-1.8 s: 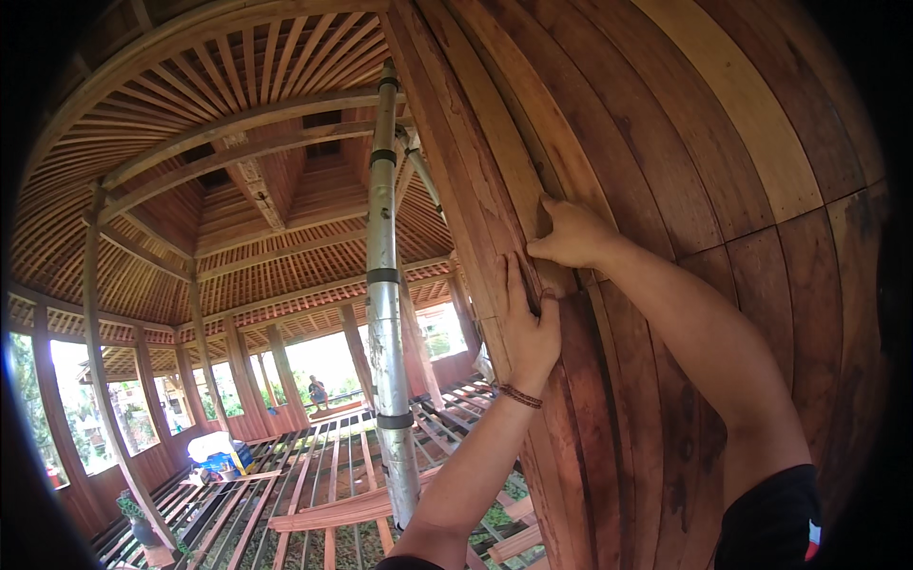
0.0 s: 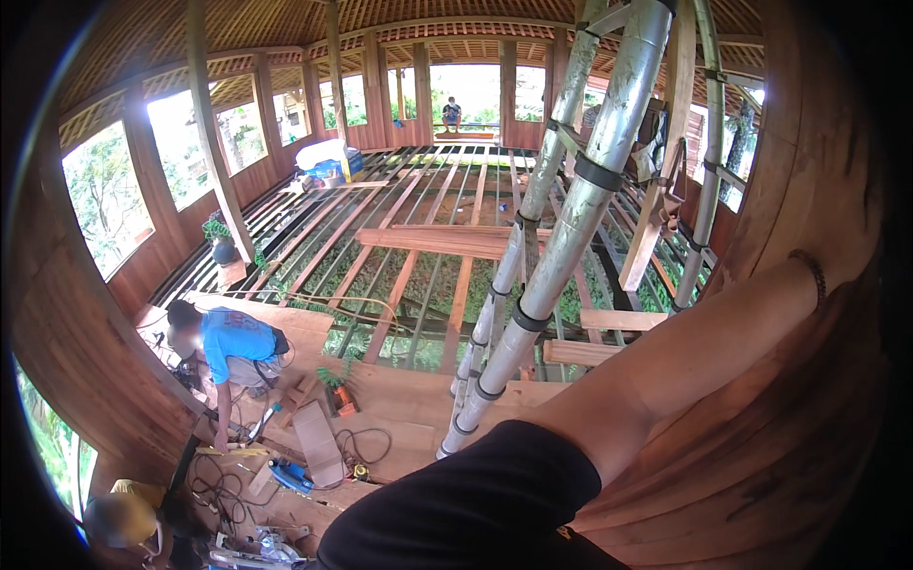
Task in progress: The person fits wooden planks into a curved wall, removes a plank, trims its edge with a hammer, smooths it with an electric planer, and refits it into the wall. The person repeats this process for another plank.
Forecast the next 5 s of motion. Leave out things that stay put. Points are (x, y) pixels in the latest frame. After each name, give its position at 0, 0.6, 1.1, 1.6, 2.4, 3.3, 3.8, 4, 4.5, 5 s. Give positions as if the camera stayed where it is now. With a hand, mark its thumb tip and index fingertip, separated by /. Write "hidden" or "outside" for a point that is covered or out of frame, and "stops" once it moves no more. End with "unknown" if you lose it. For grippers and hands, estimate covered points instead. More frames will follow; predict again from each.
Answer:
long reddish-brown wooden plank: hidden hidden hidden hidden (831, 388) (486, 477) (411, 563) outside outside hidden

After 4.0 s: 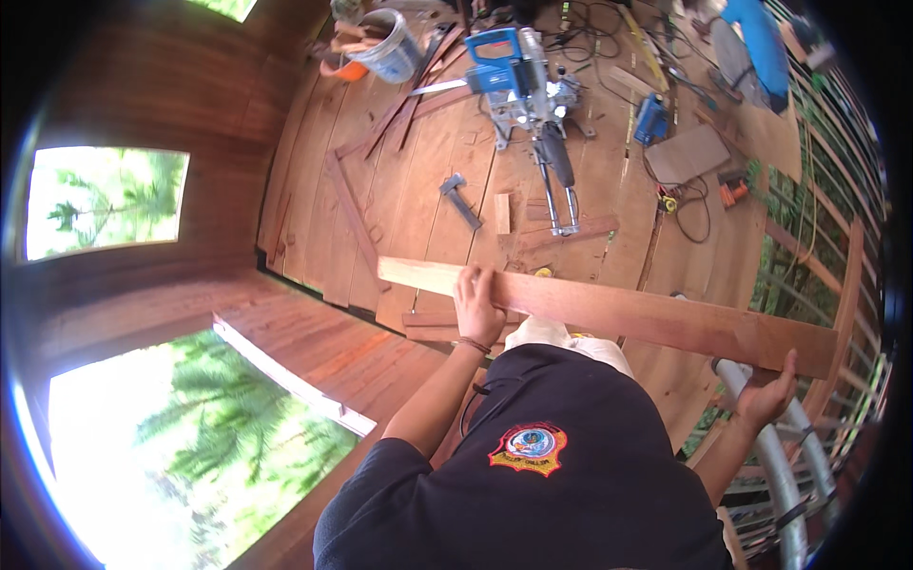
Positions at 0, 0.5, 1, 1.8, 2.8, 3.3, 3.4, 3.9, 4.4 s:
long reddish-brown wooden plank: (592, 306) (450, 241) (299, 229) (262, 171) (321, 195) (325, 187) (329, 180) (343, 182) (368, 190)
dark steel hatchet: (458, 198) (458, 198) (458, 198) (458, 198) (458, 198) (458, 198) (458, 194) (433, 184) (435, 177)
small pale wood block: (502, 214) (502, 214) (502, 214) (502, 214) (437, 183) (416, 177) stops
left hand: (491, 298)/(483, 261) (352, 260)/(354, 234) (176, 278)/(207, 210) (253, 185)/(274, 159) (337, 193)/(336, 182) (314, 195)/(315, 178) (320, 187)/(322, 171) (334, 187)/(332, 174) (357, 207)/(351, 197)
right hand: (795, 354)/(790, 341) (684, 228)/(674, 226) (499, 223)/(487, 236) (501, 252)/(509, 253) (446, 198)/(462, 188) (470, 218)/(475, 204) (473, 221)/(476, 207) (437, 205)/(439, 200) (435, 196)/(437, 196)

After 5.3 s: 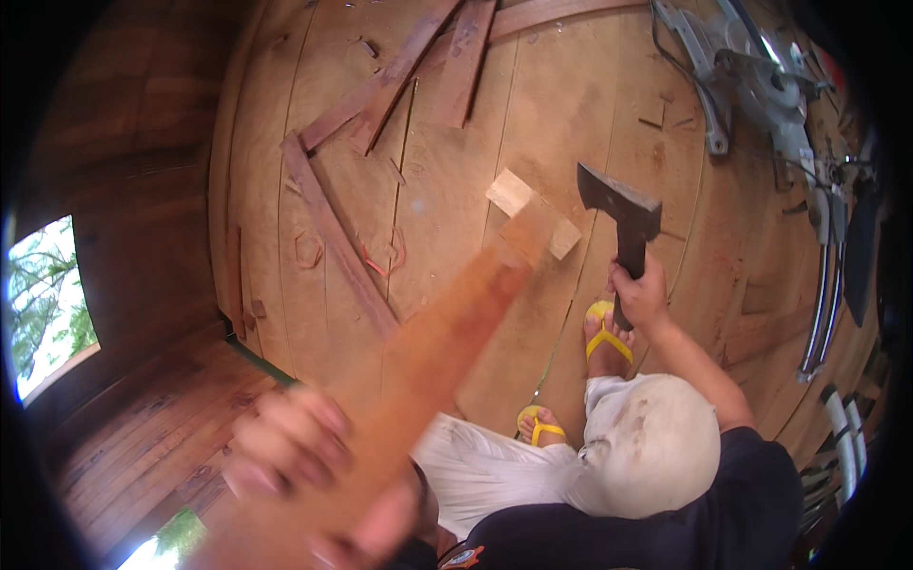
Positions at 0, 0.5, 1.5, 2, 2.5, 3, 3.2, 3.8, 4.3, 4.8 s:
long reddish-brown wooden plank: (378, 420) (253, 216) (355, 427) (360, 432) (353, 427) (365, 428) (366, 424) (372, 412) (369, 425) (357, 422)
dark steel hatchet: (629, 228) (665, 258) (621, 293) (627, 294) (608, 266) (605, 256) (660, 301) (622, 255) (651, 255) (708, 300)
left hand: (334, 552)/(286, 488) (144, 198)/(159, 189) (318, 521)/(255, 448) (335, 517)/(256, 446) (327, 510)/(246, 432) (339, 508)/(249, 440) (339, 504)/(249, 433) (341, 492)/(247, 418) (345, 513)/(260, 448) (328, 514)/(239, 438)
right hand: (613, 266)/(613, 261) (616, 280)/(617, 279) (582, 292)/(587, 287) (582, 286)/(581, 274) (573, 275)/(576, 267) (581, 283)/(582, 273) (588, 284)/(589, 269) (588, 275)/(591, 268) (598, 272)/(603, 277) (602, 284)/(604, 270)

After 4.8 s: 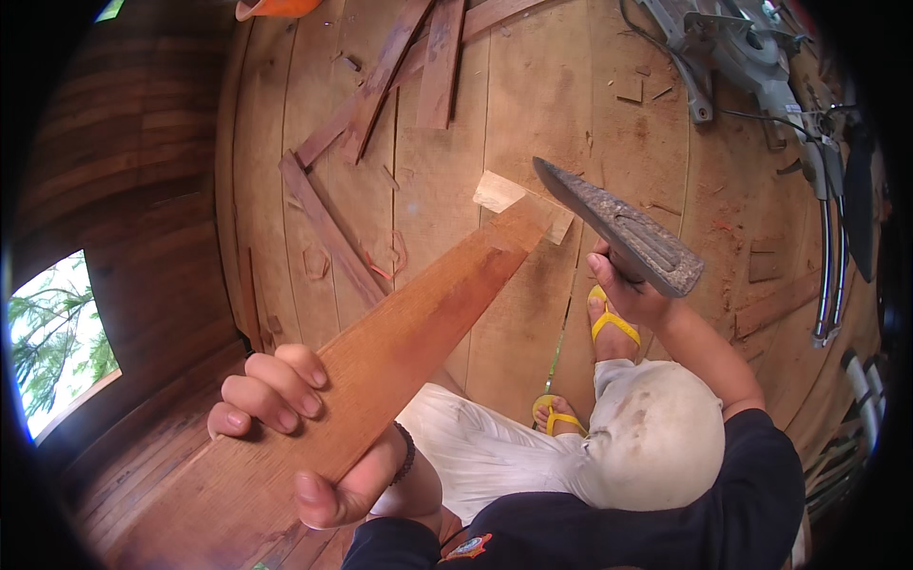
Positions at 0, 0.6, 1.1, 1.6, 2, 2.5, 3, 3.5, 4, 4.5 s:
long reddish-brown wooden plank: (340, 402) (349, 412) (358, 414) (352, 416) (356, 416) (359, 401) (367, 405) (359, 412) (374, 414) (363, 408)
dark steel hatchet: (628, 239) (580, 251) (563, 230) (560, 227) (579, 216) (582, 219) (571, 247) (564, 227) (573, 230) (606, 217)
left hand: (312, 488)/(236, 419) (332, 487)/(249, 422) (335, 486)/(255, 424) (344, 486)/(258, 428) (349, 491)/(260, 431) (340, 471)/(261, 414) (344, 497)/(260, 434) (351, 488)/(264, 419) (363, 494)/(268, 439) (340, 494)/(261, 431)
right hand: (590, 263)/(590, 248) (577, 273)/(576, 260) (572, 268)/(577, 262) (575, 264)/(578, 256) (582, 256)/(586, 248) (584, 256)/(585, 245) (575, 274)/(576, 261) (572, 260)/(575, 253) (578, 266)/(579, 257) (598, 255)/(607, 256)

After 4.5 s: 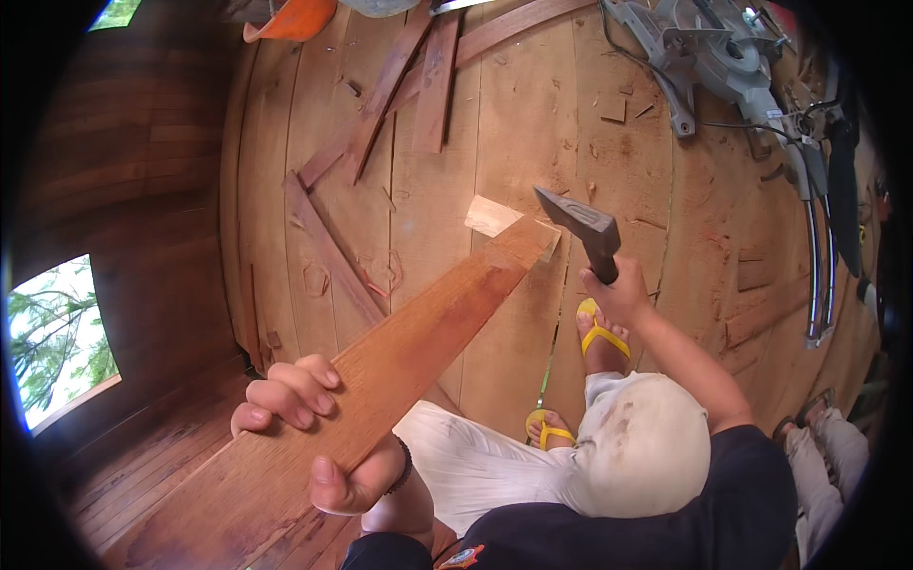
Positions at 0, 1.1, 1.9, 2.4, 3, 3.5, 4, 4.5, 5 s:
long reddish-brown wooden plank: (351, 396) (364, 404) (373, 415) (390, 427) (344, 407) (353, 414) (353, 408) (362, 406) (341, 410)
dark steel hatchet: (591, 232) (613, 263) (569, 238) (582, 247) (565, 223) (566, 240) (602, 251) (578, 251) (565, 239)
left hand: (325, 474)/(257, 413) (340, 486)/(270, 430) (363, 496)/(281, 443) (388, 522)/(304, 472) (319, 470)/(261, 420) (334, 479)/(272, 434) (334, 481)/(272, 432) (340, 474)/(276, 424) (312, 470)/(260, 427)
right hand: (584, 270)/(593, 271) (560, 275)/(560, 259) (565, 280)/(569, 268) (572, 287)/(569, 268) (564, 267)/(571, 261) (565, 279)/(571, 269) (567, 280)/(571, 264) (573, 277)/(574, 268) (565, 280)/(572, 272)

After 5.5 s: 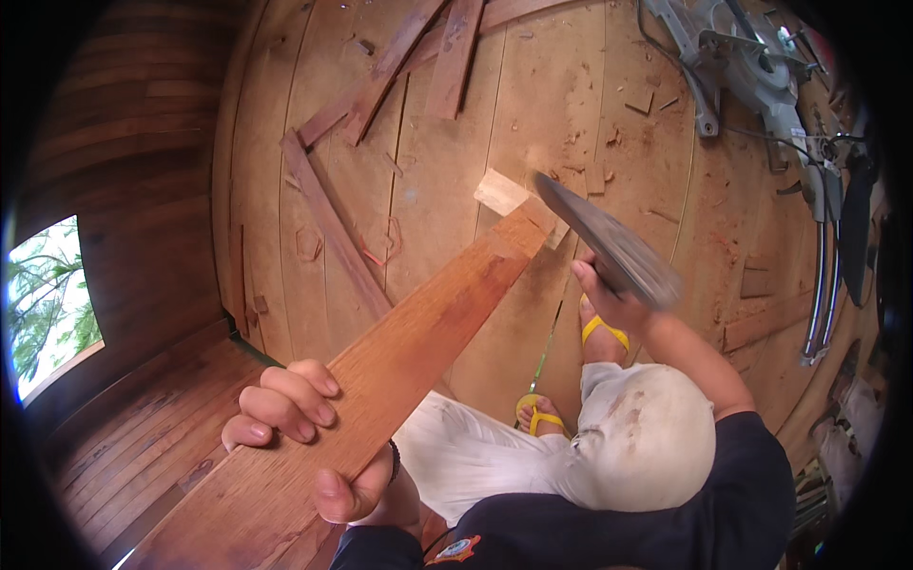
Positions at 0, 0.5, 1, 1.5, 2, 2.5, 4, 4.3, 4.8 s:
long reddish-brown wooden plank: (354, 402) (350, 398) (346, 395) (355, 398) (348, 401) (356, 400) (370, 414) (361, 404) (356, 403)
dark steel hatchet: (616, 249) (553, 225) (544, 206) (570, 241) (547, 214) (569, 214) (598, 260) (582, 228) (608, 238)
right hand: (578, 271)/(581, 258) (562, 259)/(566, 254) (562, 245)/(562, 236) (568, 261)/(568, 249) (569, 255)/(569, 243) (570, 259)/(570, 247) (588, 287)/(588, 280) (588, 281)/(586, 271) (578, 272)/(574, 260)

